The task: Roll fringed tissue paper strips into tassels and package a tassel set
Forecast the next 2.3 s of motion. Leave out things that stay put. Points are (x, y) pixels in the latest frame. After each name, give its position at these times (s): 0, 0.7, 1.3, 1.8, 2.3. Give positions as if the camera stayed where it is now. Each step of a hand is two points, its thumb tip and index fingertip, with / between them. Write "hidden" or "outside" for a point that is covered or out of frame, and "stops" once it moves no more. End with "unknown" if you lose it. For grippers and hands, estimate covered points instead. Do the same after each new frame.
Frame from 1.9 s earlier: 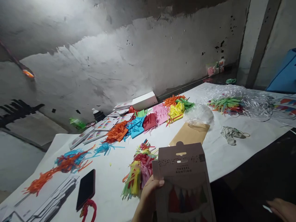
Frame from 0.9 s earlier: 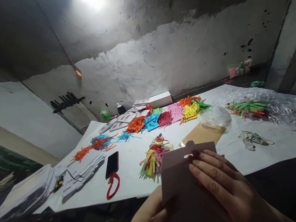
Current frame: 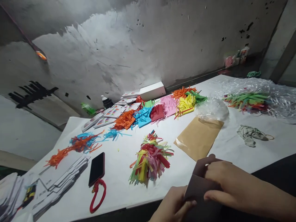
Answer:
tassel bunting cardboard package: (202, 194) (210, 189) (200, 180) (209, 172) (210, 186)
left hand: (199, 199)/(205, 203) (197, 196)/(197, 179) (182, 182)/(184, 174) (184, 190)/(189, 191) (184, 183)/(188, 180)
right hand: (207, 194)/(208, 192) (204, 187)/(206, 193) (210, 184)/(206, 182) (215, 183)/(211, 184) (217, 183)/(216, 181)

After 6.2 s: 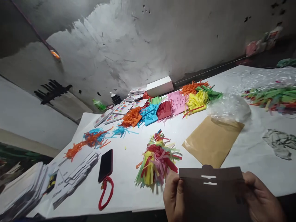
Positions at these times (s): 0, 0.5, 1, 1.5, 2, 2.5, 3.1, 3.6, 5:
tassel bunting cardboard package: (213, 200) (211, 199) (215, 198) (221, 208) (221, 214) (219, 206) stops
left hand: (182, 180)/(188, 184) (180, 177)/(185, 180) (184, 181)/(184, 179) (185, 188)/(195, 189) (196, 187)/(205, 186) (204, 187)/(200, 169) (203, 180)/(203, 170) (203, 179)/(203, 168) (204, 175)/(204, 166)

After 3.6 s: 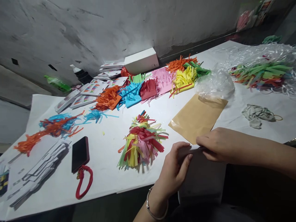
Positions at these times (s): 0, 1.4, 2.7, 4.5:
tan glossy sticker sheet: (197, 118) (197, 118) (197, 118) (198, 140)
left hand: (189, 156)/(189, 146) (190, 152)/(190, 144) (194, 151)/(193, 144) unknown
right hand: (205, 149)/(204, 150) (205, 147)/(202, 148) (207, 150)/(205, 151) (219, 166)/(217, 170)

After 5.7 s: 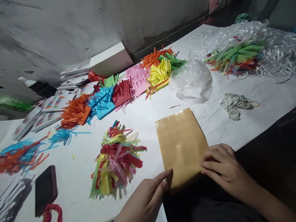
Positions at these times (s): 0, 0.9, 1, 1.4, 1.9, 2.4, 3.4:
tassel bunting cardboard package: (160, 213) outside outside outside outside outside outside
tan glossy sticker sheet: (182, 148) (184, 150) (181, 152) (185, 157) (185, 152) (187, 151) (172, 136)
left hand: (166, 182)/(173, 172) (152, 191)/(161, 190) (156, 195)/(165, 190) (175, 196)/(174, 211) (168, 182)/(163, 201) (167, 177)/(163, 196) (126, 204)/(131, 206)
right hand: (203, 164)/(199, 167) (206, 169)/(197, 166) (204, 171)/(195, 169) (184, 189)/(173, 188) (177, 181)/(170, 189) (185, 190)/(176, 196) (157, 218)/outside

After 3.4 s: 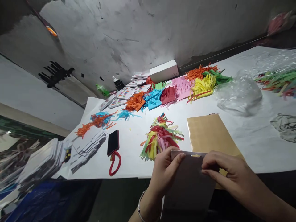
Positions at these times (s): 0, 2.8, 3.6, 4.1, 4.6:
tassel bunting cardboard package: (189, 187) (119, 169) (146, 149) (143, 147) (143, 146)
multicolored tassel bundle: (161, 138) (165, 134) (195, 137) (194, 140) (194, 143)
left hand: (184, 152)/(183, 158) (80, 175)/(78, 167) (175, 156)/(172, 155) (172, 151)/(165, 156) (169, 147)/(168, 153)
right hand: (203, 168)/(206, 174) (148, 135)/(149, 129) (194, 137)/(181, 132) unknown

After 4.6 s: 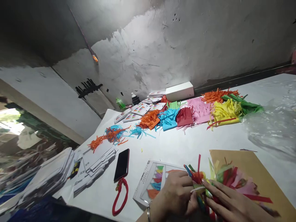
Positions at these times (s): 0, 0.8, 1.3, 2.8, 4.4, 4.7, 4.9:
tassel bunting cardboard package: (162, 184) (166, 183) (166, 204) hidden hidden outside outside
left hand: (197, 193)/(195, 202) (205, 192)/(200, 199) (190, 186)/(192, 180) unknown

